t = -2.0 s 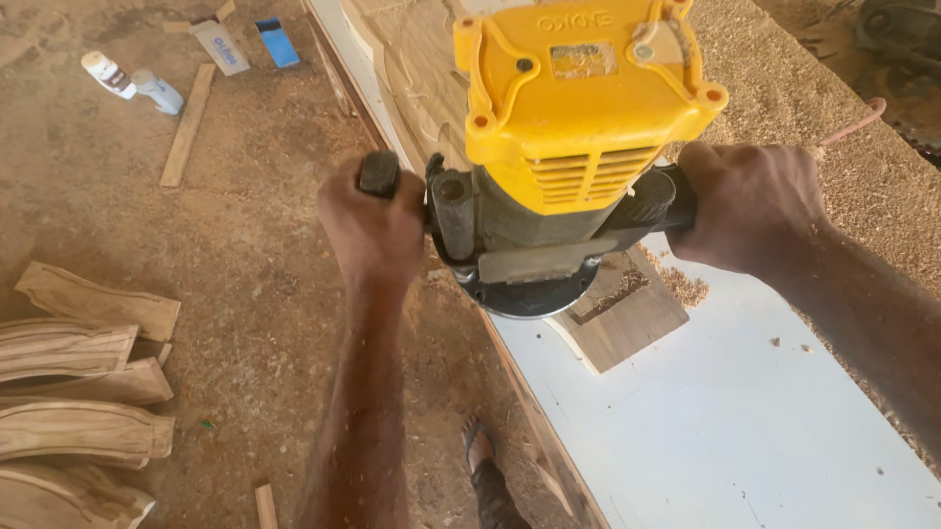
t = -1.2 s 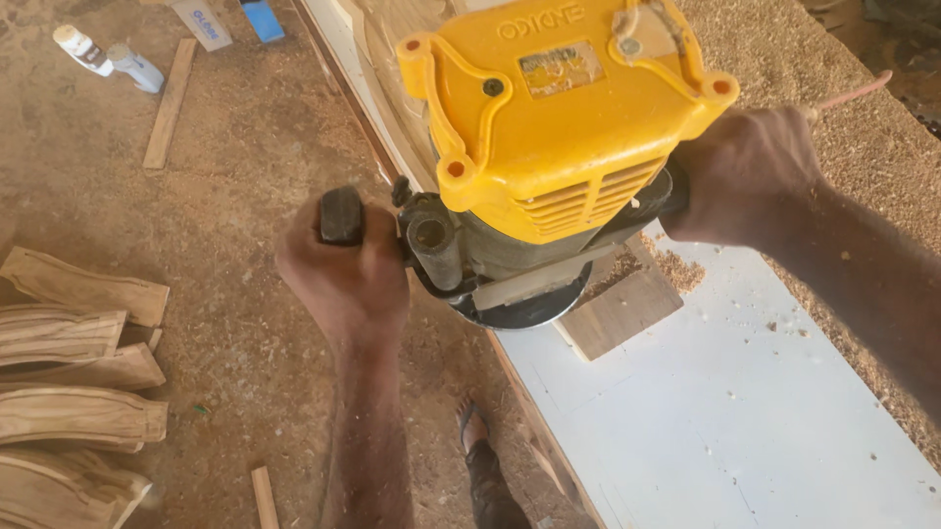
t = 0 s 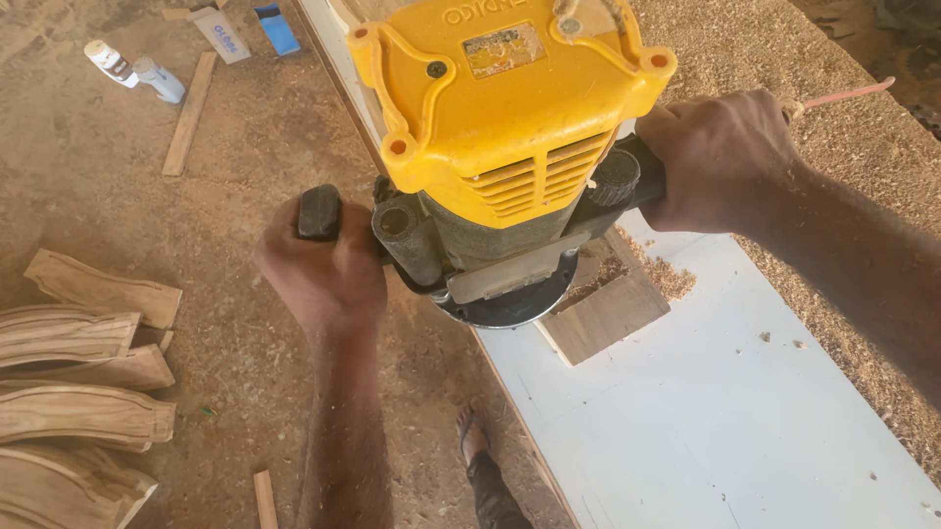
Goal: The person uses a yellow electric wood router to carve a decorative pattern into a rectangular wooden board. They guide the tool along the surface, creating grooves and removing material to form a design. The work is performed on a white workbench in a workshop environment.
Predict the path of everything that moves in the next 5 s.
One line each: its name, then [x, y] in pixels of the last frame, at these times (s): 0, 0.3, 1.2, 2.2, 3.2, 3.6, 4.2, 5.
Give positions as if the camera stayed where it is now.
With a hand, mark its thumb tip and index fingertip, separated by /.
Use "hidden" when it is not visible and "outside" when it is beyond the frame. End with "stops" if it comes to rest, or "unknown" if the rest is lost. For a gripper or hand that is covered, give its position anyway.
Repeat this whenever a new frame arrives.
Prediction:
yellow and black electric wood router: [509, 165] [508, 164] [484, 163] [514, 164] [521, 169] [518, 163] [500, 165] [532, 179]
left hand: [351, 213]/[350, 241] [347, 213]/[349, 241] [343, 202]/[342, 232] [349, 194]/[348, 221] [355, 185]/[352, 204] [360, 174]/[353, 194] [341, 187]/[338, 209] [355, 211]/[352, 236]
right hand: [645, 181]/[659, 157] [647, 176]/[657, 150] [646, 195]/[654, 169] [639, 183]/[662, 167] [644, 212]/[667, 180] [647, 198]/[667, 181] [627, 209]/[652, 176] [650, 191]/[659, 168]

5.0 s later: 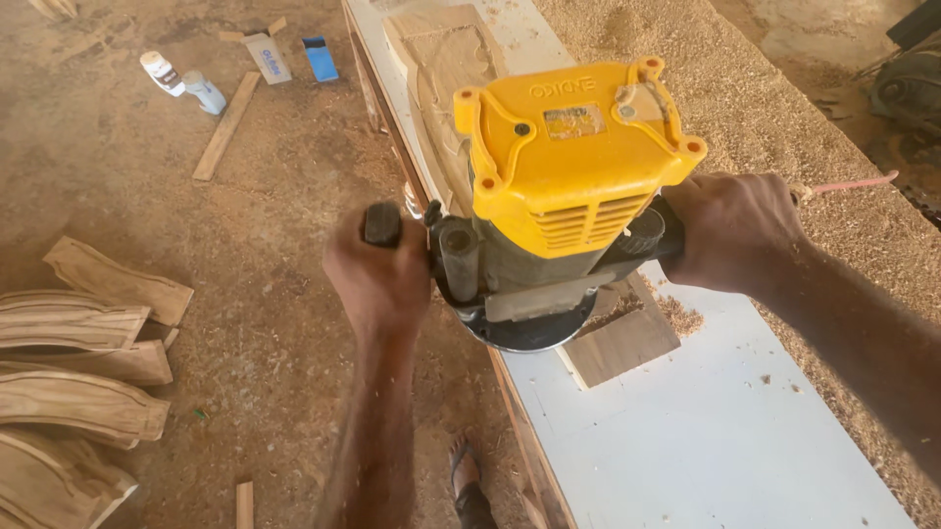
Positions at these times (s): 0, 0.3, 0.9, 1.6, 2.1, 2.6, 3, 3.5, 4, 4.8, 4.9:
yellow and black electric wood router: [562, 210] [553, 209] [533, 202] [520, 200] [515, 216] [513, 239] [510, 238] [494, 226] [479, 218] [466, 237] [467, 234]
left hand: [402, 222]/[398, 244] [396, 238]/[398, 263] [400, 241]/[398, 268] [400, 247]/[400, 275] [390, 246]/[388, 277] [399, 274]/[394, 306] [395, 282]/[396, 312] [385, 282]/[391, 306] [378, 280]/[379, 309] [384, 255]/[380, 285] [386, 256]/[384, 286]
right hand: [665, 232]/[675, 213] [666, 223]/[671, 205] [652, 216]/[657, 190] [642, 214]/[653, 196] [652, 237]/[662, 217] [639, 243]/[644, 217] [633, 235]/[638, 214] [627, 224]/[637, 208] [620, 219]/[630, 207] [625, 241]/[627, 222] [625, 236]/[625, 218]

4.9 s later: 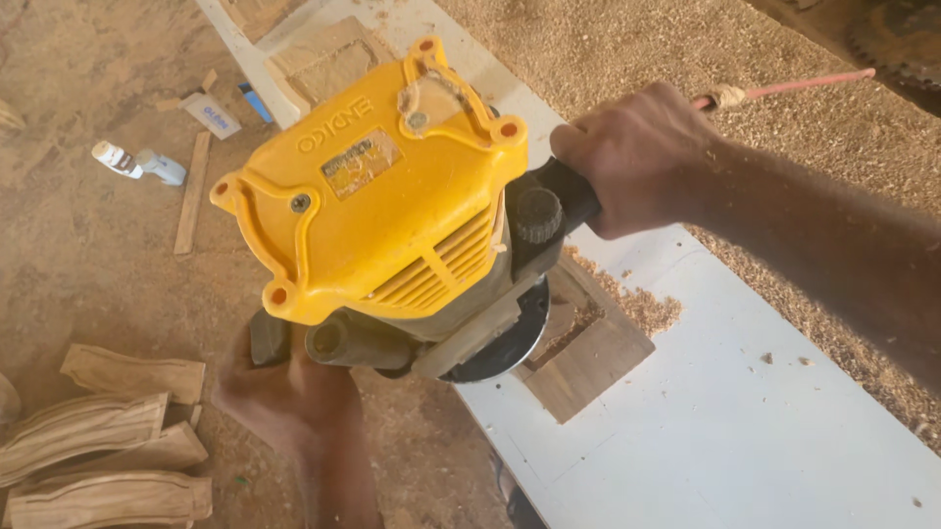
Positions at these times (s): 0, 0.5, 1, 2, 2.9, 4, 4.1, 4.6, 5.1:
yellow and black electric wood router: [403, 237] [419, 225] [400, 222] [372, 229] [379, 250] [467, 237] [474, 232] [515, 210] [519, 197]
left hand: [308, 290]/[321, 323] [313, 312]/[322, 350] [307, 303]/[323, 336] [298, 295]/[310, 304] [297, 265]/[294, 277] [333, 322]/[345, 354] [329, 324]/[339, 358] [363, 337]/[373, 363] [388, 354]/[389, 362]
right hand: [591, 187]/[586, 167] [586, 175]/[592, 157] [575, 175]/[581, 155] [567, 190]/[560, 158] [580, 239]/[577, 207] [626, 214]/[621, 173] [621, 208]/[616, 167] [640, 158]/[621, 128] [604, 154]/[565, 129]

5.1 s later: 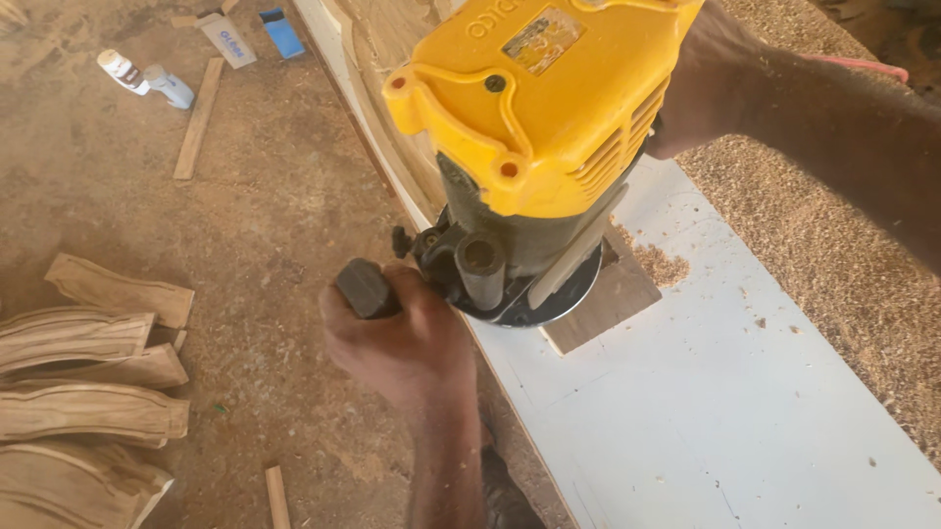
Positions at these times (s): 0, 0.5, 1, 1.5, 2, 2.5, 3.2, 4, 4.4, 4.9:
yellow and black electric wood router: [541, 147] [550, 146] [535, 138] [511, 142] [484, 150] [511, 157] [521, 153] [570, 139] [559, 142] [536, 148]
left hand: [396, 279]/[397, 286] [387, 255]/[390, 274] [362, 214]/[361, 237] [349, 186]/[347, 210] [341, 202]/[343, 226] [358, 209]/[354, 234] [369, 234]/[370, 266] [392, 251]/[395, 270] [371, 230]/[371, 264] [354, 220]/[353, 243]
right hand: [625, 122]/[593, 90] [658, 125]/[630, 76] [661, 162]/[668, 121] [651, 189]/[672, 150] [642, 171]/[657, 143] [654, 183]/[671, 141] [648, 142]/[652, 129] [611, 119]/[575, 78] [667, 143]/[666, 96] [666, 164]/[680, 142]

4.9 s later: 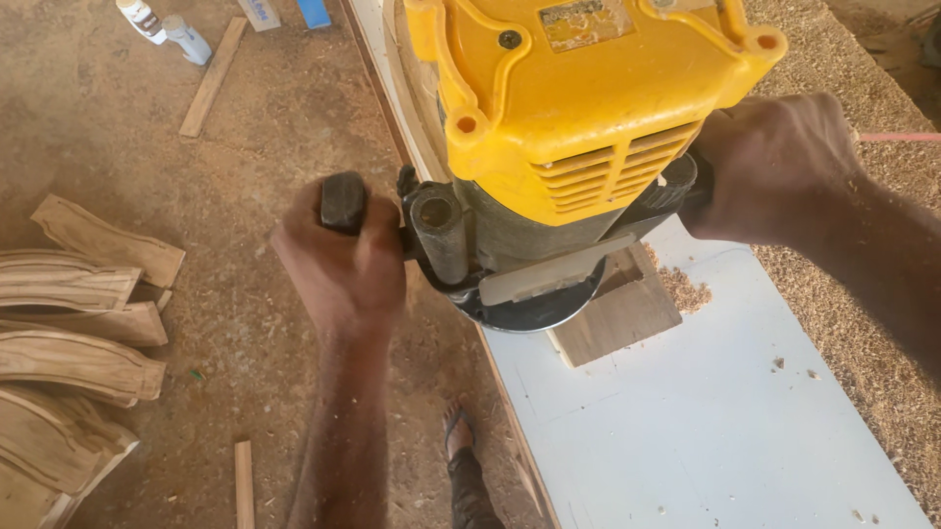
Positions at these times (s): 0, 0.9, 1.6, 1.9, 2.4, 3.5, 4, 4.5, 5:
yellow and black electric wood router: [573, 153] [507, 171] [568, 183] [586, 172] [583, 199] [630, 219] [674, 217] [636, 161] [582, 143]
left hand: [373, 201]/[369, 225] [356, 169]/[351, 204] [404, 180]/[395, 196] [413, 177]/[409, 190] [413, 212]/[399, 245] [441, 279]/[442, 310] [469, 283]/[472, 298] [434, 174]/[426, 198] [425, 141]/[425, 146]
right hand: [700, 190]/[719, 169] [675, 204]/[688, 188] [712, 225]/[736, 220] [717, 222]/[750, 222] [726, 239]/[741, 215] [741, 212]/[733, 152] [723, 199]/[708, 139] [747, 208]/[768, 206] [714, 242]/[735, 222]

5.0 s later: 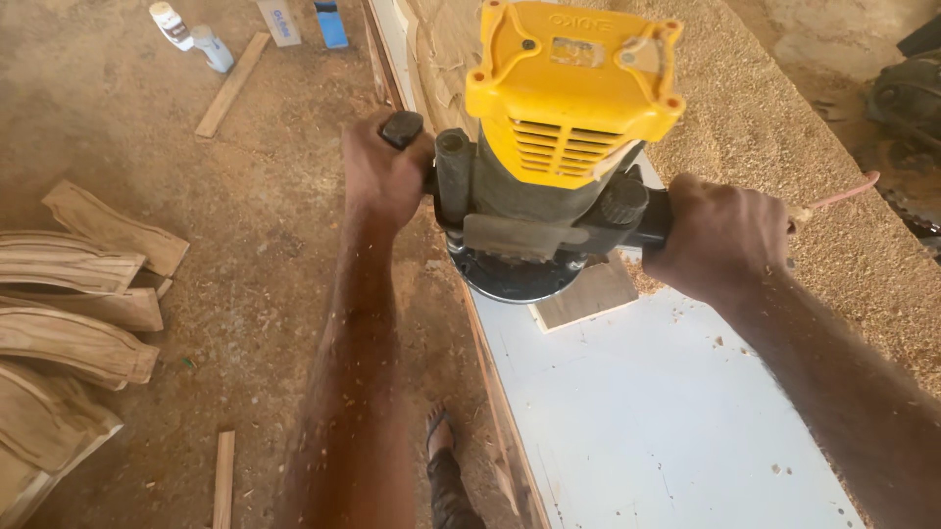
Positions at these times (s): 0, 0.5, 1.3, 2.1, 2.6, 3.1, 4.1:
yellow and black electric wood router: [554, 151] [608, 203] [555, 165] [558, 187] [576, 200] [586, 224] [544, 172]
left hand: [424, 141]/[424, 145] [445, 207]/[443, 229] [427, 139]/[426, 152] [422, 182]/[415, 201] [426, 192]/[423, 209] [447, 201]/[444, 218] [412, 162]/[411, 169]
right hand: [665, 242]/[682, 226] [697, 244]/[714, 222] [666, 229]/[692, 234] [668, 247]/[695, 225] [681, 251]/[700, 221] [680, 260]/[688, 233] [649, 233]/[669, 209]

